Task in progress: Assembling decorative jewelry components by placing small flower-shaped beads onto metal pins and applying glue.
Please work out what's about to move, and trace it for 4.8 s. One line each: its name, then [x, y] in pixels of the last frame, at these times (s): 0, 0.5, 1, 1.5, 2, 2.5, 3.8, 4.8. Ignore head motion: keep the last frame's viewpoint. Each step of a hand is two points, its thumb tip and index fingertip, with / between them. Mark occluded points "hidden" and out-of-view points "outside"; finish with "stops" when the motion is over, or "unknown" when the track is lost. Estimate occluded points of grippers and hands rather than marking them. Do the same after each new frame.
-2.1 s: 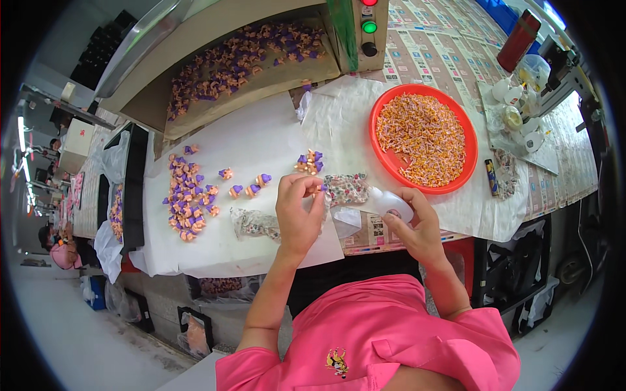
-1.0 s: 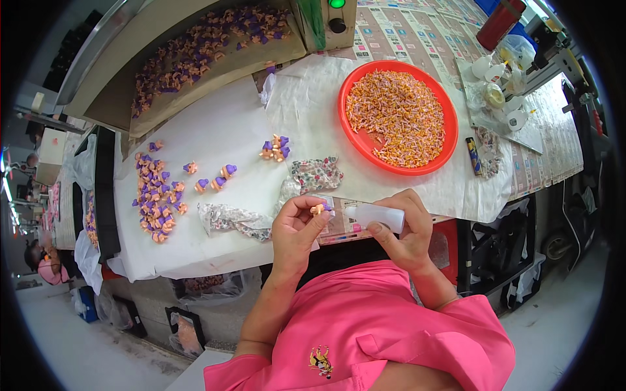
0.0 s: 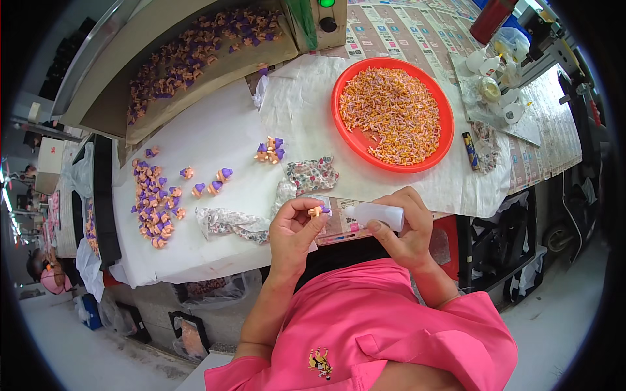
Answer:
white plastic glue bottle: [377, 216] [349, 192] [355, 171] stops
purple and peach figurine: [318, 210] [326, 222] [336, 231] [325, 240] [317, 234] [316, 238] [318, 241] [287, 233]
left hand: [325, 217]/[317, 204] [328, 230]/[320, 214] [337, 240]/[329, 223] [329, 247]/[321, 230] [325, 239]/[320, 223] [324, 242]/[323, 227] [327, 244]/[321, 232] [294, 239]/[289, 227]
right hand: [371, 223]/[379, 204] [357, 199]/[366, 184] [399, 149]/[400, 139] [384, 138]/[384, 133] [336, 235]/[334, 230] [333, 235]/[331, 228] [347, 234]/[347, 226] [341, 235]/[344, 229]

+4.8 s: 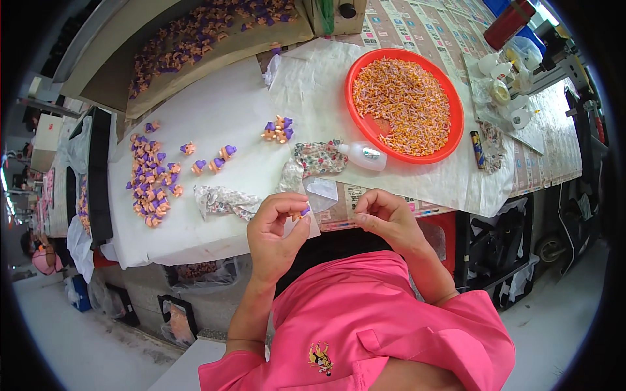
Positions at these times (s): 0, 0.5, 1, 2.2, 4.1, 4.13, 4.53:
white plastic glue bottle: [365, 155] [365, 155] [367, 156] [354, 158] hidden hidden [380, 212]
purple and peach figurine: [302, 211] [256, 182] [234, 162] stops
purple and peach figurine: hidden hidden hidden [299, 205] [317, 211] stops
left hand: [307, 220]/[303, 206] [260, 186]/[258, 175] [242, 173]/[240, 156] [304, 212]/[306, 191] [321, 217]/[316, 201] stops
right hand: [357, 218]/[360, 212] [363, 217]/[364, 212] [394, 171]/[396, 156] [365, 175]/[366, 154] unknown

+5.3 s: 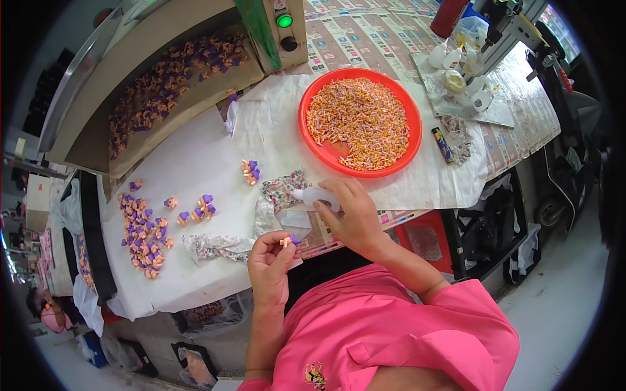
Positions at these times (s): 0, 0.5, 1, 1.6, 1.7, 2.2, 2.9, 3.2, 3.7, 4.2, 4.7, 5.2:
white plastic glue bottle: [318, 198] [324, 185] [324, 185] [324, 185] [324, 185] [324, 185] [324, 185] [324, 185] [324, 185] [324, 185] [320, 188] [322, 198]
purple and peach figurine: [290, 240] [289, 240] [288, 241] [295, 241] [297, 241] [306, 245] [301, 248] [294, 248] [283, 244] [209, 223] [206, 207] [213, 223]
left hand: [291, 247]/[283, 234] [289, 249]/[283, 237] [284, 254]/[278, 241] [287, 253]/[283, 239] [288, 253]/[284, 239] [295, 256]/[293, 244] [294, 256]/[289, 244] [290, 257]/[284, 249] [279, 254]/[271, 246] [211, 223]/[207, 218] [209, 210]/[209, 201] [246, 182]/[245, 171]
right hand: [321, 204]/[325, 187] [327, 144]/[325, 139] [319, 157]/[317, 150] [296, 246]/[293, 240] [297, 246]/[294, 241] [302, 251]/[300, 245] [302, 252]/[299, 238] [311, 248]/[309, 241] [313, 249]/[313, 243] [327, 227]/[328, 217] [326, 200]/[325, 180] [325, 211]/[327, 186]

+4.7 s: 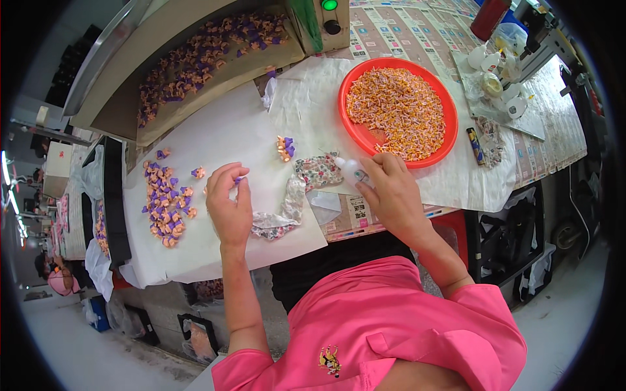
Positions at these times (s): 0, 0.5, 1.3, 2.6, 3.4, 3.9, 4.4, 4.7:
white plastic glue bottle: [355, 174] [357, 183] [385, 204] [381, 209] [351, 184] stops
purple and peach figurine: [238, 181] [242, 198] stops
purple and peach figurine: hidden [291, 151] [317, 204] [321, 208] [328, 222] [329, 227] [325, 227] [322, 225]
left hand: [244, 182]/[245, 173] [285, 158]/[286, 147] [323, 210]/[317, 195] [328, 213]/[320, 198] [333, 228]/[326, 212] [333, 233]/[327, 216] [329, 234]/[322, 218] [326, 233]/[322, 216]
right hand: [365, 185]/[366, 164] [362, 196]/[367, 171] [369, 216]/[378, 193] [368, 216]/[376, 195] [366, 182]/[370, 166] [383, 119]/[382, 114] [391, 118]/[388, 112] [373, 160]/[367, 161]

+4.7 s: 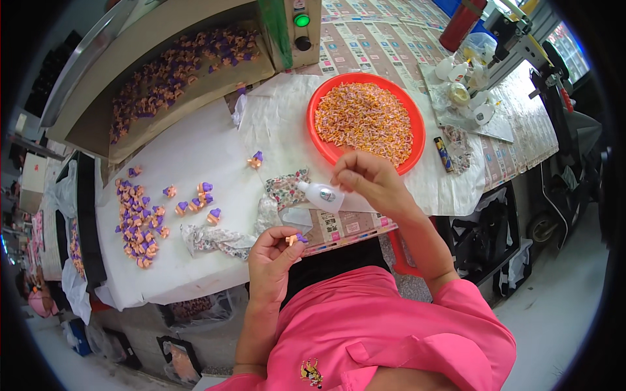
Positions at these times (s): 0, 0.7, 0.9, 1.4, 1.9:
right hand: [342, 173]/[337, 174] [310, 239]/[306, 236] [310, 238]/[308, 236] stops

